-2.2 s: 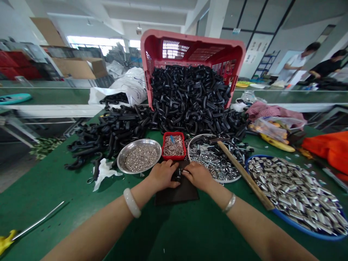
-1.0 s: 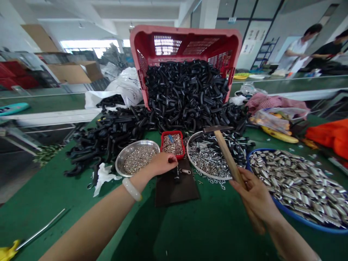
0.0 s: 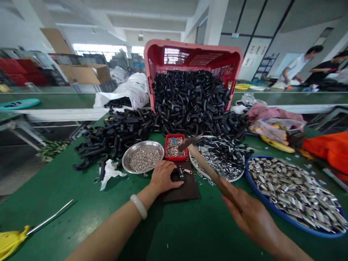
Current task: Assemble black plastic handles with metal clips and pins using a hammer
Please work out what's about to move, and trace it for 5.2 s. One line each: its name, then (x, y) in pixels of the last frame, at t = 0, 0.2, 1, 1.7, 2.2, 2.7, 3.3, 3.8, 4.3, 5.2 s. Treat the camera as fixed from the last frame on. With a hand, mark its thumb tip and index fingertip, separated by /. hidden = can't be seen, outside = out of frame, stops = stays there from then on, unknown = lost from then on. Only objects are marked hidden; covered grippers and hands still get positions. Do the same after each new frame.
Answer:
wooden-handled hammer: (211, 173) (204, 182) (243, 168) stops
black plastic handle with metal clip: (177, 174) (177, 175) (167, 184) (156, 183) (159, 177) (184, 166) (185, 162) (186, 164) (185, 175) (178, 173)
curved black plastic handle: hidden hidden hidden (114, 146) (162, 159) (179, 159) (180, 159) (184, 157) (181, 165) (182, 167)
left hand: (183, 182)/(177, 168) (183, 183)/(176, 168) (180, 186)/(171, 171) (110, 145)/(116, 144) (166, 159)/(167, 160) (176, 151)/(180, 158) (179, 146)/(182, 153) (182, 150)/(185, 160) (184, 160)/(185, 168) (185, 183)/(183, 159)
right hand: (226, 200)/(218, 179) (223, 203)/(213, 186) (178, 164)/(176, 169) (172, 168)/(171, 172) (170, 166)/(171, 163) (185, 159)/(188, 162) (187, 158)/(190, 161) (186, 161)/(186, 160) (183, 166)/(182, 165) (177, 147)/(179, 145)

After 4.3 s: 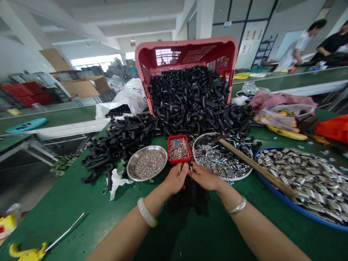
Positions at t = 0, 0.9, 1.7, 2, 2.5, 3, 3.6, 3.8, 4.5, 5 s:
black plastic handle with metal clip: (188, 180) (181, 177) (178, 181) (178, 181) (178, 181) (180, 184) (178, 185) (177, 186) (179, 183) (180, 184)
small metal pin: hidden hidden hidden (177, 162) (184, 175) hidden hidden hidden hidden hidden
small metal pin: hidden hidden hidden hidden (183, 150) (194, 170) (194, 171) (195, 171) (193, 170) hidden
left hand: (186, 162)/(188, 170) (190, 186)/(185, 161) (173, 149)/(172, 147) (178, 163)/(176, 164) (182, 171)/(181, 169) (189, 199)/(184, 171) (189, 196)/(183, 172) (189, 196)/(183, 172) (189, 195)/(183, 166) (189, 195)/(182, 167)
right hand: (186, 168)/(185, 168) (179, 149)/(180, 146) (182, 154)/(181, 153) (178, 154)/(181, 152) (184, 150)/(184, 151) (196, 169)/(194, 170) (196, 169)/(195, 171) (200, 170)/(196, 171) (198, 174)/(192, 169) (240, 159)/(241, 160)

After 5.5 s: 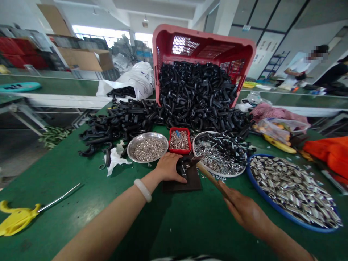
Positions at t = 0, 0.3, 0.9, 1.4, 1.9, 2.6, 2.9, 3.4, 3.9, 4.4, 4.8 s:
wooden-handled hammer: (215, 181) (211, 172) (222, 176) (251, 169) (256, 168) stops
black plastic handle with metal clip: (181, 170) (181, 171) (181, 170) (186, 173) (180, 163) (181, 159) (180, 159) (178, 160) (177, 159) (176, 160) (169, 161)
curved black plastic handle: (183, 160) (184, 162) (184, 160) (188, 163) (181, 175) (182, 172) (181, 172) (181, 171) (181, 171) (180, 171) (178, 172)
small blue tool: (178, 135) (178, 135) (178, 135) (178, 135) (178, 135) (178, 134) (180, 131) (199, 150) (199, 149) (200, 148) (181, 134)
left hand: (187, 183)/(183, 157) (187, 184)/(182, 158) (187, 183)/(182, 156) (187, 178)/(184, 162) (182, 150)/(178, 161) (180, 160)/(178, 152) (180, 160)/(177, 153) (178, 159)/(177, 152) (178, 161)/(177, 152) (177, 160)/(176, 152) (165, 153)/(166, 150)
right hand: (230, 202)/(221, 183) (222, 192)/(217, 174) (234, 195)/(226, 177) (231, 162)/(226, 152) (189, 161)/(189, 160) (175, 137)/(177, 136) (181, 134)/(181, 132) (192, 155)/(193, 154) (190, 154)/(192, 153) (192, 151)/(194, 150) (181, 141)/(182, 140)

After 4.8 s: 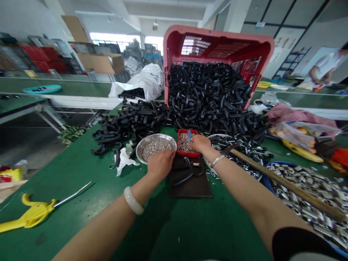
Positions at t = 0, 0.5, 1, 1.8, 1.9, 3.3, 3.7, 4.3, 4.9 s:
left hand: (174, 155)/(175, 152) (159, 154)/(158, 154) (158, 151)/(158, 151) (175, 154)/(175, 154) (180, 156)/(179, 157) (188, 159)/(187, 160) (188, 156)/(186, 160) (173, 144)/(172, 148) (164, 148)/(163, 148)

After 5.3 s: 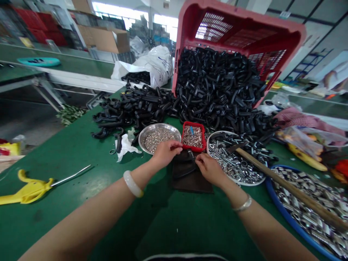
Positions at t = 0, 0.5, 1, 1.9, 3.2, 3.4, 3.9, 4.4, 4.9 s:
wooden-handled hammer: (280, 180) (280, 180) (280, 180) (280, 180) (280, 180) (280, 180) (273, 177) (242, 186) (241, 183)
black plastic handle with metal clip: (184, 159) (184, 159) (183, 161) (186, 159) (205, 159) (205, 159) (203, 161) (202, 161) (200, 162)
curved black plastic handle: (190, 170) (190, 170) (188, 173) (189, 173) (195, 172) (195, 171) (196, 172) (200, 169) (197, 170)
left hand: (181, 149)/(182, 146) (184, 152)/(182, 157) (184, 160)/(186, 160) (186, 157)/(188, 155) (197, 163)/(210, 159) (194, 163)/(208, 159) (195, 167)/(199, 162) (195, 176)/(200, 162) (192, 175)/(200, 162)
right hand: (198, 160)/(197, 162) (196, 160)/(195, 161) (197, 160)/(196, 161) (199, 163)/(194, 160) (204, 174)/(198, 165) (204, 174)/(198, 164) (280, 185)/(278, 184) (259, 213)/(253, 189) (260, 208)/(250, 183)

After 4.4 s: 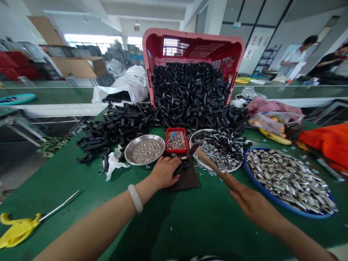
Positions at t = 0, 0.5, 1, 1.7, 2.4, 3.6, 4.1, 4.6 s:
wooden-handled hammer: (219, 173) (215, 170) (217, 162) (207, 164) (238, 157) (242, 156) stops
black plastic handle with metal clip: (178, 159) (177, 161) (175, 161) (175, 162) (111, 188) (119, 191) stops
curved black plastic handle: (182, 167) (179, 169) (178, 168) (177, 169) (123, 192) (128, 187) stops
left hand: (179, 175)/(182, 161) (176, 175)/(182, 161) (175, 175)/(179, 160) (172, 176)/(173, 160) (124, 192)/(115, 179) (186, 167)/(186, 161) (187, 166)/(187, 162) (205, 159)/(204, 158)
right hand: (232, 191)/(226, 172) (230, 186)/(219, 167) (231, 184)/(222, 163) (220, 186)/(209, 167) (232, 154)/(235, 146) (264, 163)/(262, 160) (269, 172)/(267, 169) (285, 157)/(281, 162)

